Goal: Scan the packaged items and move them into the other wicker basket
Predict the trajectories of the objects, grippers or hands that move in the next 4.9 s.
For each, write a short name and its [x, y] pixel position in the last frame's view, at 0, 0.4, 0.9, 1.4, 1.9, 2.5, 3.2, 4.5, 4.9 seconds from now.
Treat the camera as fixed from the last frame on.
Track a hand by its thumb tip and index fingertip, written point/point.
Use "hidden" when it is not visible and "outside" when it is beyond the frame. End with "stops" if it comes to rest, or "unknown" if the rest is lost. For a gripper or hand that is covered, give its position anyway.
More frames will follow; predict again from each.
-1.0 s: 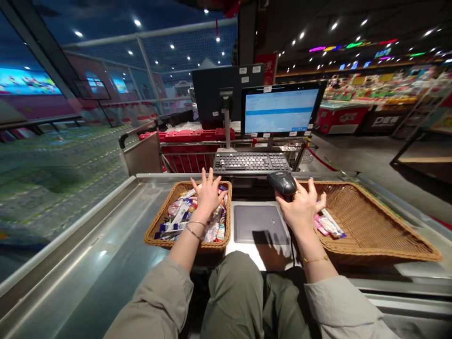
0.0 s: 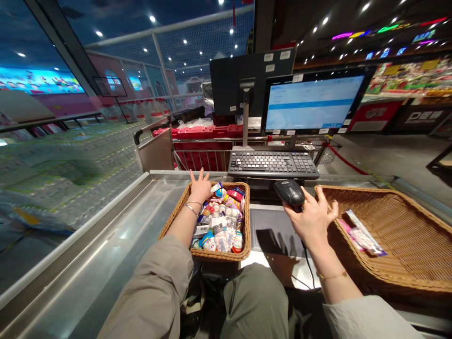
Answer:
black handheld barcode scanner: [290, 193] [291, 194] [292, 194] [292, 195] [293, 195] [296, 196] [293, 199] [298, 198] [335, 198]
white and blue candy stick pack: [214, 187] [214, 174] [225, 190] [226, 200] [226, 200] [224, 198] [258, 183] [276, 177] [290, 176]
left hand: [213, 192]/[212, 189] [218, 170]/[215, 174] [220, 182]/[218, 191] [219, 196]/[220, 188] [217, 205]/[218, 200] [218, 204]/[216, 199] [250, 186]/[248, 184] [268, 183]/[268, 179] [284, 182]/[282, 178]
right hand: [287, 201]/[291, 200] [288, 202]/[293, 200] [290, 204]/[293, 201] [290, 204]/[293, 202] [291, 205]/[294, 204] [293, 205]/[296, 205] [293, 210]/[296, 206] [300, 210]/[302, 206] [330, 208]/[333, 208]

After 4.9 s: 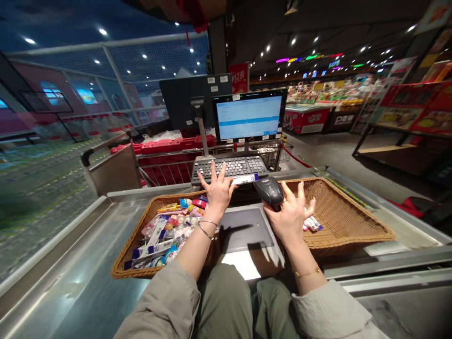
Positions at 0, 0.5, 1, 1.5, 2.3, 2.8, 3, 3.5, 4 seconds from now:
black handheld barcode scanner: [270, 192] [322, 191] [357, 198] [338, 194] [258, 189] [249, 192] stops
white and blue candy stick pack: [244, 179] [273, 186] [302, 202] [308, 216] stops
white and blue candy stick pack: hidden hidden hidden hidden hidden hidden [157, 231] [156, 233] [156, 220]
left hand: [235, 185]/[234, 182] [265, 187]/[264, 185] [291, 194]/[296, 192] [275, 200]/[280, 189] [206, 204]/[207, 195] [165, 219]/[164, 211] [157, 229]/[151, 227] [159, 241]/[152, 244] [155, 226]/[153, 227]
right hand: [267, 201]/[271, 200] [315, 201]/[327, 190] [349, 206]/[366, 197] [331, 203]/[345, 192] [254, 198]/[258, 196] [245, 202]/[250, 199] stops

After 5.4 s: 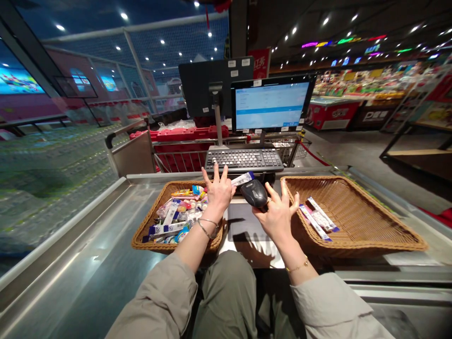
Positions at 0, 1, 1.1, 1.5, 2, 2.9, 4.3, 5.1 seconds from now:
black handheld barcode scanner: [254, 194] [258, 193] [261, 193] [301, 190] [358, 198] [356, 200] [265, 184] [266, 186]
white and blue candy stick pack: [242, 179] [246, 176] [248, 176] [266, 178] [303, 200] [318, 221] stops
left hand: [235, 186]/[233, 185] [239, 184]/[237, 183] [241, 184]/[239, 182] [256, 184]/[254, 183] [295, 195]/[291, 196] [294, 202]/[299, 186] [208, 196]/[203, 192] [212, 199]/[204, 200]
right hand: [256, 204]/[257, 202] [260, 205]/[262, 202] [263, 204]/[265, 200] [295, 199]/[302, 194] [347, 207]/[363, 199] [345, 208]/[358, 201] [261, 193]/[265, 192] [263, 195]/[267, 194]

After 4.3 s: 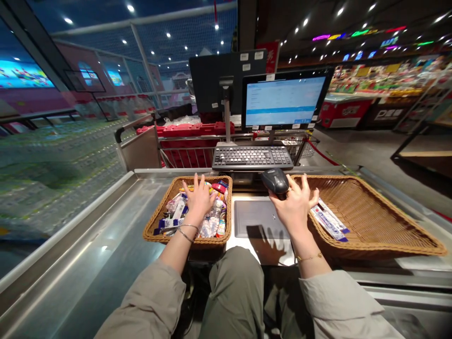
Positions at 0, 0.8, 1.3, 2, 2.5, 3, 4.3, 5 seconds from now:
black handheld barcode scanner: [275, 182] [276, 183] [275, 184] [270, 185] [264, 190] [260, 194] [286, 188] [353, 193]
small pink candy pack: [219, 202] [217, 196] [215, 199] [221, 181] [243, 180] [245, 181] [259, 178] [299, 185]
left hand: [216, 192]/[211, 188] [220, 195]/[212, 196] [210, 202]/[205, 199] [210, 184]/[213, 178] [234, 182]/[235, 174] [237, 183]/[240, 175] [250, 181]/[251, 172] [291, 185]/[295, 176]
right hand: [272, 190]/[275, 190] [273, 192]/[277, 192] [272, 193]/[275, 193] [270, 196]/[273, 193] [269, 200]/[269, 194] [267, 204]/[266, 199] [290, 200]/[290, 189] [341, 203]/[348, 204]

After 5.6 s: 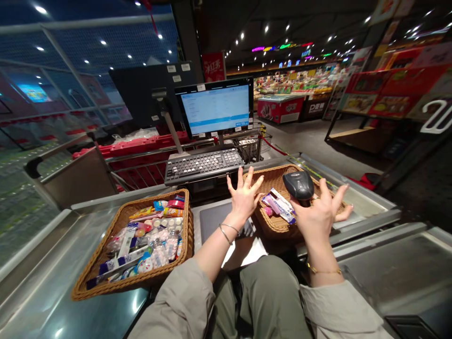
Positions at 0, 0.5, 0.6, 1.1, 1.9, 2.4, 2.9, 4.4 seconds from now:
black handheld barcode scanner: [299, 186] [269, 179] [260, 178] [226, 182] [212, 191] stops
orange candy tube: [172, 213] [172, 213] [172, 213] [172, 213] [172, 213] [172, 213] [170, 216] [163, 201]
left hand: [262, 193]/[263, 177] [243, 195]/[235, 175] unknown
right hand: [291, 195]/[297, 196] [267, 190]/[270, 187] [258, 188]/[262, 185] [226, 193]/[229, 188] [214, 201]/[216, 196] stops

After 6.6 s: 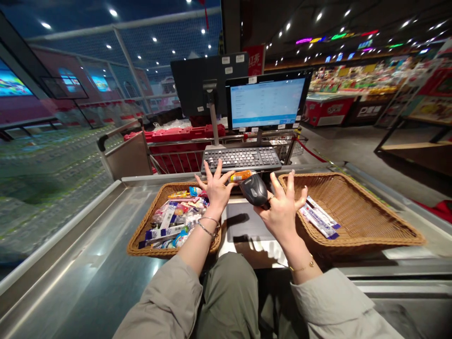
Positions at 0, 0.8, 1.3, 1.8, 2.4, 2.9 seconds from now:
black handheld barcode scanner: [254, 189] [308, 185] [351, 190] [368, 194] [357, 186] [297, 176]
orange candy tube: [241, 176] [276, 176] [306, 187] [328, 195] [328, 195] hidden
left hand: [233, 183]/[234, 172] [266, 183]/[268, 171] [292, 189]/[297, 179] [309, 193]/[321, 184] [290, 187]/[289, 172] [255, 188]/[253, 173]
right hand: [260, 201]/[259, 189] [306, 196]/[309, 193] [342, 200]/[346, 203] [354, 203]/[361, 208] [345, 198]/[351, 198] [292, 186]/[296, 185]

